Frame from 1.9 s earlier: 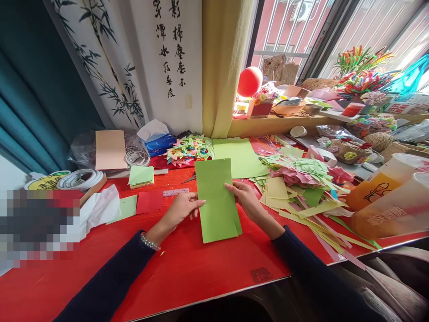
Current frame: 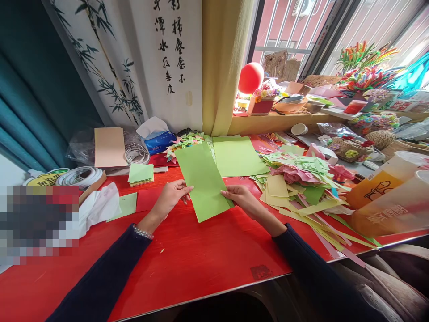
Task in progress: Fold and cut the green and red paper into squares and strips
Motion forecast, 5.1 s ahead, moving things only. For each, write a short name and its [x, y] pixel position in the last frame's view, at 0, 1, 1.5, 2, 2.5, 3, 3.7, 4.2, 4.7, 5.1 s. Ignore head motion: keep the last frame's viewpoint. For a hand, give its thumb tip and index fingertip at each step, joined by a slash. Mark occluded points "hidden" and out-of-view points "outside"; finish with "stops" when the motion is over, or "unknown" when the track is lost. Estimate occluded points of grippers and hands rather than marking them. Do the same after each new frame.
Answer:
stack of green paper rectangles: [204, 182] [203, 185] [203, 188] [210, 176] [208, 179] [210, 185] [210, 186] [210, 185] [205, 182] [213, 225]
left hand: [195, 187]/[191, 191] [186, 179]/[184, 180] [173, 173]/[172, 168] [183, 181]/[184, 179] [183, 185]/[184, 184] [184, 192]/[184, 195] [186, 195]/[181, 201] [186, 196]/[189, 195] [179, 183]/[181, 176] [182, 199]/[186, 191]
right hand: [223, 192]/[217, 196] [220, 196]/[216, 197] [230, 190]/[223, 189] [237, 178]/[231, 173] [234, 182]/[230, 173] [236, 187]/[228, 178] [235, 187]/[228, 181] [236, 190]/[232, 175] [235, 189]/[229, 178] [230, 195]/[216, 201]

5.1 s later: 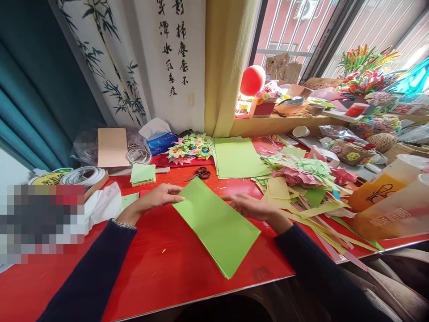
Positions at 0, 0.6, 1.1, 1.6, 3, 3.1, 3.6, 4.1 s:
stack of green paper rectangles: [214, 225] [214, 180] [213, 190] [212, 198] [220, 228] [220, 227] [216, 228] [213, 228]
left hand: [184, 199]/[188, 192] [199, 189]/[199, 192] [197, 195]/[196, 202] [204, 196]/[202, 203] [195, 187]/[196, 189] [198, 189]/[196, 189] [196, 189]/[196, 191] [194, 187]/[195, 192]
right hand: [231, 196]/[218, 202] [224, 188]/[219, 185] [221, 195]/[217, 189] [221, 195]/[213, 190] [227, 186]/[226, 193] [228, 186]/[226, 192] [228, 187]/[224, 194] [227, 189]/[223, 194]

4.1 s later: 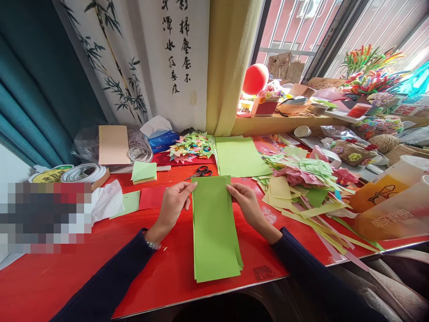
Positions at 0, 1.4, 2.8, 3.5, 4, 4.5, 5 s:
stack of green paper rectangles: [215, 227] [216, 229] [209, 206] [208, 183] stops
left hand: [196, 185]/[196, 190] [196, 186]/[196, 190] [184, 178]/[184, 184] [202, 191]/[198, 199] [200, 190]/[192, 200] stops
right hand: [229, 188]/[225, 193] [229, 187]/[224, 190] [220, 197]/[216, 201] [225, 193]/[218, 194] stops

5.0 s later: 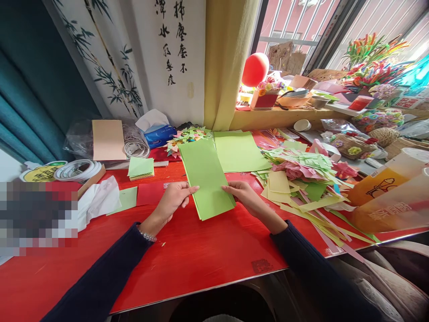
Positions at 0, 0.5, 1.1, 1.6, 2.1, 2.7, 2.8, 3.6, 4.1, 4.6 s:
stack of green paper rectangles: [206, 178] [216, 188] [216, 193] [219, 192] [217, 195] [216, 196] [216, 195] [216, 195] [215, 194] [215, 198]
left hand: [200, 187]/[192, 195] [208, 196]/[205, 199] [205, 192]/[198, 199] [199, 186]/[199, 184] [198, 188]/[194, 182] [198, 184]/[197, 189] [197, 184]/[196, 188] [195, 184]/[195, 190] [195, 183]/[193, 184] unknown
right hand: [223, 187]/[218, 190] [231, 179]/[226, 183] [230, 180]/[225, 185] [231, 180]/[225, 182] [229, 181]/[222, 183] [228, 182]/[222, 184] [228, 183]/[222, 185] [227, 183]/[221, 186] [229, 182]/[222, 184] [226, 184]/[221, 188]

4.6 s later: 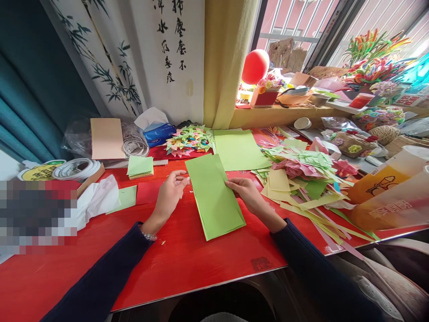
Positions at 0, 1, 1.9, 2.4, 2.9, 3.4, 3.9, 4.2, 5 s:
stack of green paper rectangles: [214, 197] [214, 206] [214, 207] [217, 189] [216, 186] [215, 187] [213, 192] [166, 156] [164, 160]
black-handled scissors: [188, 172] [188, 172] [188, 172] [188, 172] [188, 172] [188, 172] [188, 172] [188, 172] [197, 171]
right hand: [226, 183]/[220, 186] [223, 187]/[218, 192] [222, 188]/[218, 193] [230, 178]/[224, 181] [231, 177]/[225, 180] [228, 180]/[227, 182] [226, 180]/[223, 182] [222, 166]/[216, 166] [205, 175]/[203, 169]

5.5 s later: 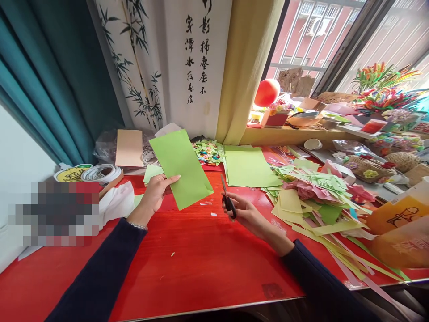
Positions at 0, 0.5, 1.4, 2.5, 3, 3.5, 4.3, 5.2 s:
stack of green paper rectangles: [182, 169] [181, 165] [188, 167] [186, 166] [191, 170] [195, 173] [197, 176] [199, 178]
black-handled scissors: [227, 199] [231, 210] [225, 211] [223, 210] [225, 210] stops
left hand: [181, 177]/[181, 174] [183, 175]/[182, 170] [188, 178]/[187, 176] [187, 177]/[188, 173] [191, 180]/[192, 177] [194, 183]/[194, 181] [196, 186]/[196, 187] [197, 187]/[198, 188]
right hand: [230, 213]/[224, 195] [230, 217]/[216, 213] [226, 215]/[216, 212] [222, 215]/[219, 216] [222, 213]/[218, 214] [223, 212]/[219, 216] [224, 212]/[228, 222] [225, 210]/[222, 207]

